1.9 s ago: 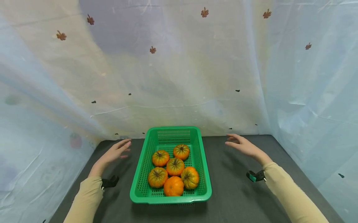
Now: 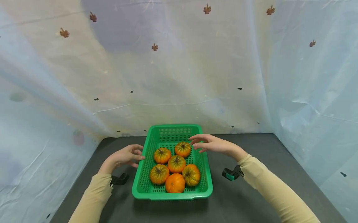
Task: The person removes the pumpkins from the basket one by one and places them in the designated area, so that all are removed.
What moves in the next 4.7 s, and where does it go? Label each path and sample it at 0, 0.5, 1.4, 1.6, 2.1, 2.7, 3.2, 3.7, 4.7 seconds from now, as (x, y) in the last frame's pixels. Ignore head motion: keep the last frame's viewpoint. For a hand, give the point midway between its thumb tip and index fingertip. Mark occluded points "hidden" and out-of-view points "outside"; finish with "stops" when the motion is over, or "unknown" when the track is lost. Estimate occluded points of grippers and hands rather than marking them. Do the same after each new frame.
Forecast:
small orange-green pumpkin: (191, 175) (191, 175) (191, 175) (191, 175) (191, 175) (192, 179) (192, 181) (190, 172) (197, 146)
right hand: (189, 144) (182, 150) (181, 159) (180, 161) (179, 168) (183, 173) (184, 176) (184, 166) (196, 141)

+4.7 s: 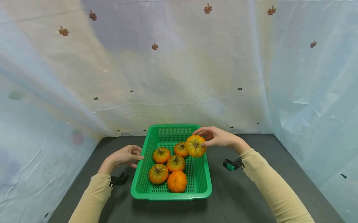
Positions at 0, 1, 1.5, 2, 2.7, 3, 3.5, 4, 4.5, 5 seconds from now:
small orange-green pumpkin: (196, 146) (219, 139) (217, 144) stops
right hand: (195, 141) (220, 135) (218, 140) (220, 142) (220, 143) (220, 143) (222, 138) (222, 130) (213, 125) (203, 125)

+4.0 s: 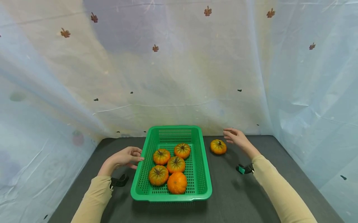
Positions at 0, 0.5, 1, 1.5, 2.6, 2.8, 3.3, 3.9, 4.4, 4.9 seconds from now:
right hand: (222, 131) (212, 126) (203, 126) (194, 131) (175, 141) (175, 142) (174, 143) (173, 142) (177, 148) (177, 150)

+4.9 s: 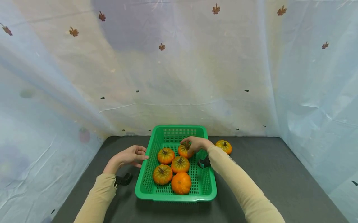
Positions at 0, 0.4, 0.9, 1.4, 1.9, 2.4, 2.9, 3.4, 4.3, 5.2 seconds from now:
small orange-green pumpkin: (186, 151) (186, 152) (186, 152) (185, 152) (186, 145) (189, 140) (198, 136) (214, 135) (240, 140) (244, 148)
right hand: (182, 150) (182, 152) (182, 152) (181, 152) (182, 144) (186, 139) (195, 135) (211, 134) (238, 139) (242, 147)

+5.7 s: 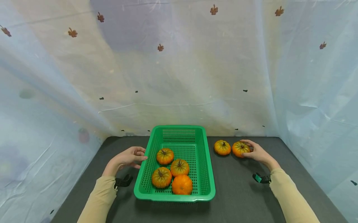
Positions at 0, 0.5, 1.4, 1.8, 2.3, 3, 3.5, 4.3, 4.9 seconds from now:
right hand: (239, 148) (239, 148) (242, 145) (244, 138) (235, 132) (220, 129) (205, 132) (188, 140) (180, 145)

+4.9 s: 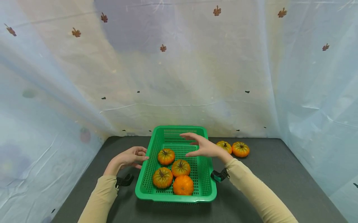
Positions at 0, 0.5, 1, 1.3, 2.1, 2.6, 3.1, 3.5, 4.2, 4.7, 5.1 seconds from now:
right hand: (181, 145) (175, 149) (172, 153) (171, 156) (172, 159) (172, 159) (173, 163) (172, 161) (175, 165) (176, 166) (177, 162)

